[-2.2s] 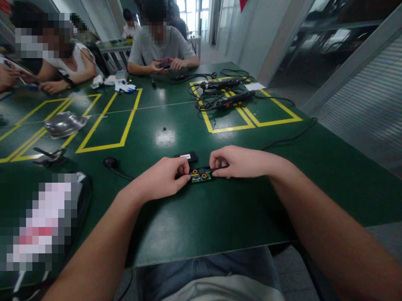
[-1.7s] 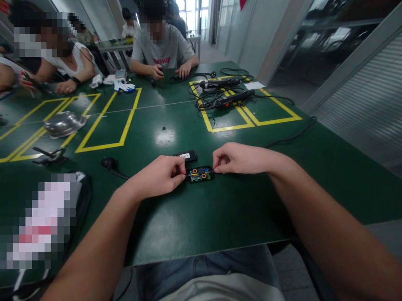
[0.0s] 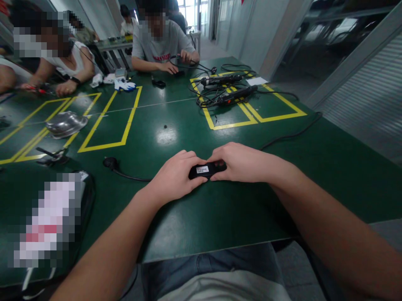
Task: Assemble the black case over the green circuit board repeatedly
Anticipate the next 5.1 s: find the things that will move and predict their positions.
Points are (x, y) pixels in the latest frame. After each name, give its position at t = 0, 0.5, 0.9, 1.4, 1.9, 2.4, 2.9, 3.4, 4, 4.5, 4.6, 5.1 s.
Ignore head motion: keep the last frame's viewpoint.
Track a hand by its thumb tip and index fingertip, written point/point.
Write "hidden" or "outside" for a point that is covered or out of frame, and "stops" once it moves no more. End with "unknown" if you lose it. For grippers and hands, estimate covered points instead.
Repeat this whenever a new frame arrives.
black case cover with white label: (203, 170) (203, 170) (204, 169) (203, 169) (203, 169) (198, 159) (184, 152) stops
left hand: (203, 180)/(206, 167) (202, 179)/(206, 167) (202, 179)/(205, 166) (202, 178)/(206, 165) (203, 177)/(206, 165) (199, 165)/(201, 155) (181, 156)/(185, 151) (189, 175)/(188, 175) (188, 172)/(188, 168) (186, 175)/(184, 177) (187, 175)/(184, 178) (188, 172)/(186, 174)
right hand: (211, 179)/(206, 171) (210, 177)/(207, 170) (209, 177)/(207, 168) (209, 178)/(207, 171) (208, 178)/(210, 170) (210, 179)/(209, 160) (212, 175)/(215, 167) (213, 173)/(215, 169) (217, 168)/(215, 166) (217, 170)/(219, 170) stops

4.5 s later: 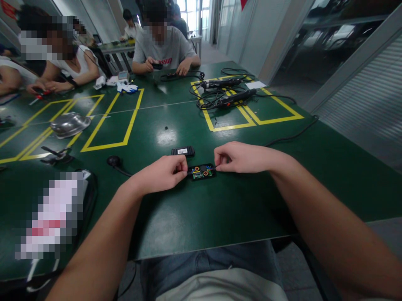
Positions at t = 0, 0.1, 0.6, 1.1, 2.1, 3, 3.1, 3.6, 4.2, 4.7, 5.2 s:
black case cover with white label: (183, 152) (183, 152) (183, 152) (199, 160) (205, 171) (206, 170) (206, 170) (203, 170) (203, 170) (187, 153) (188, 155)
left hand: (186, 174)/(184, 177) (187, 175)/(184, 178) (188, 172)/(186, 174) (197, 168)/(201, 155) (202, 180)/(209, 166) (207, 178)/(208, 163) (208, 179)/(208, 163) (203, 178)/(204, 166) (203, 178)/(204, 166) (184, 158)/(185, 150) (192, 178)/(189, 176)
right hand: (216, 170)/(218, 170) (216, 170)/(219, 170) (215, 171)/(219, 170) (218, 185)/(212, 165) (210, 180)/(211, 171) (209, 178)/(207, 172) (208, 179)/(210, 173) (206, 179)/(205, 171) (206, 179)/(203, 170) (211, 174)/(211, 161) (214, 172)/(215, 172)

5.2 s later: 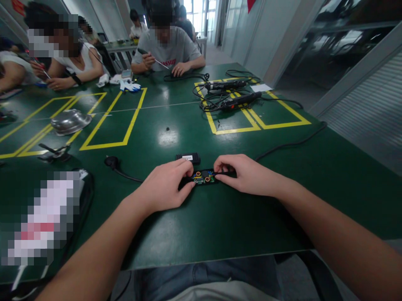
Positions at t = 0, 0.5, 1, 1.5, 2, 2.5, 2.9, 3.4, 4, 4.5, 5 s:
black case cover with white label: (188, 158) (188, 158) (188, 158) (193, 157) (203, 174) stops
left hand: (192, 182)/(189, 180) (189, 177)/(188, 179) (187, 178)/(188, 182) (189, 166)/(191, 153) (199, 182)/(204, 170) stops
right hand: (216, 177)/(217, 177) (218, 172)/(218, 173) (218, 174)/(221, 177) (223, 173)/(211, 158) (211, 183)/(209, 172) stops

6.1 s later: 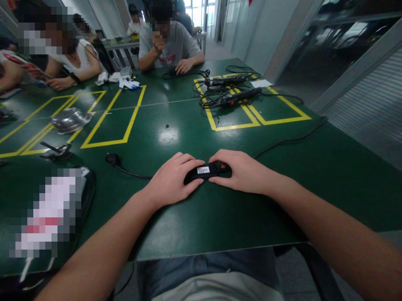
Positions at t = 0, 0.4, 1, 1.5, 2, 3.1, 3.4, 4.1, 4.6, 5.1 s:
black case cover with white label: (204, 170) (204, 170) (204, 170) (204, 170) (204, 170) (205, 164) (205, 166) (203, 167) (183, 149) (184, 153)
left hand: (201, 180)/(205, 166) (201, 180)/(205, 166) (201, 181)/(204, 166) (202, 181)/(205, 169) (204, 180)/(205, 167) (203, 174)/(204, 161) (203, 176)/(204, 164) (200, 175)/(205, 165) (180, 155)/(183, 144) (180, 158)/(184, 147)
right hand: (211, 179)/(208, 169) (211, 179)/(209, 169) (210, 179)/(208, 169) (205, 181)/(200, 169) (203, 180)/(201, 167) (201, 173)/(204, 163) (203, 174)/(204, 166) (206, 178)/(204, 168) (212, 173)/(211, 166) (217, 172)/(214, 169)

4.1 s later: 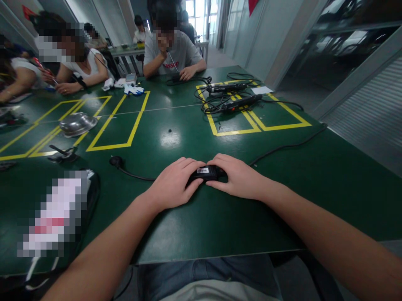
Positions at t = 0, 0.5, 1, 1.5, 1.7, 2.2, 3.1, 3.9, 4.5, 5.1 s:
black case cover with white label: (205, 171) (186, 153) (186, 157) stops
green circuit board with attached power cord: hidden (203, 175) (203, 175) (203, 175) (203, 175) (203, 175) (204, 177) (204, 173) (203, 170) (202, 164)
left hand: (202, 180)/(207, 170) (182, 159)/(186, 148) (182, 161)/(186, 152) (181, 162)/(185, 152) (181, 161)/(185, 152) (185, 160)/(187, 157) (190, 179)/(190, 178) (197, 180)/(198, 170) (198, 176)/(199, 169) (194, 170)/(195, 159)
right hand: (207, 182)/(205, 172) (214, 178)/(213, 171) (218, 177)/(216, 173) (224, 173)/(221, 170) (226, 172)/(222, 169) (224, 175)/(220, 172) (216, 177)/(215, 176) (212, 179)/(207, 169) (211, 175)/(207, 168) (215, 166)/(211, 162)

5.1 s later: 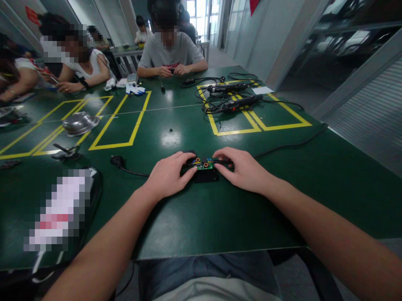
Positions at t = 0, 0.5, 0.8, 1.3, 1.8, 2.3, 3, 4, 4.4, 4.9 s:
green circuit board with attached power cord: (202, 163) (202, 162) (202, 164) (202, 164) (202, 165) (203, 163) (205, 174) stops
left hand: (194, 169)/(195, 158) (186, 165)/(187, 164) (187, 167)/(187, 167) (187, 167)/(186, 168) (187, 166)/(188, 168) (187, 164)/(187, 166) (188, 174)/(188, 177) (188, 176)/(188, 178) (188, 176)/(187, 179) (191, 172)/(189, 176)
right hand: (215, 166)/(211, 161) (217, 163)/(212, 162) (217, 164)/(213, 164) (216, 165)/(213, 165) (216, 165)/(214, 166) (218, 163)/(215, 163) (219, 171)/(218, 174) stops

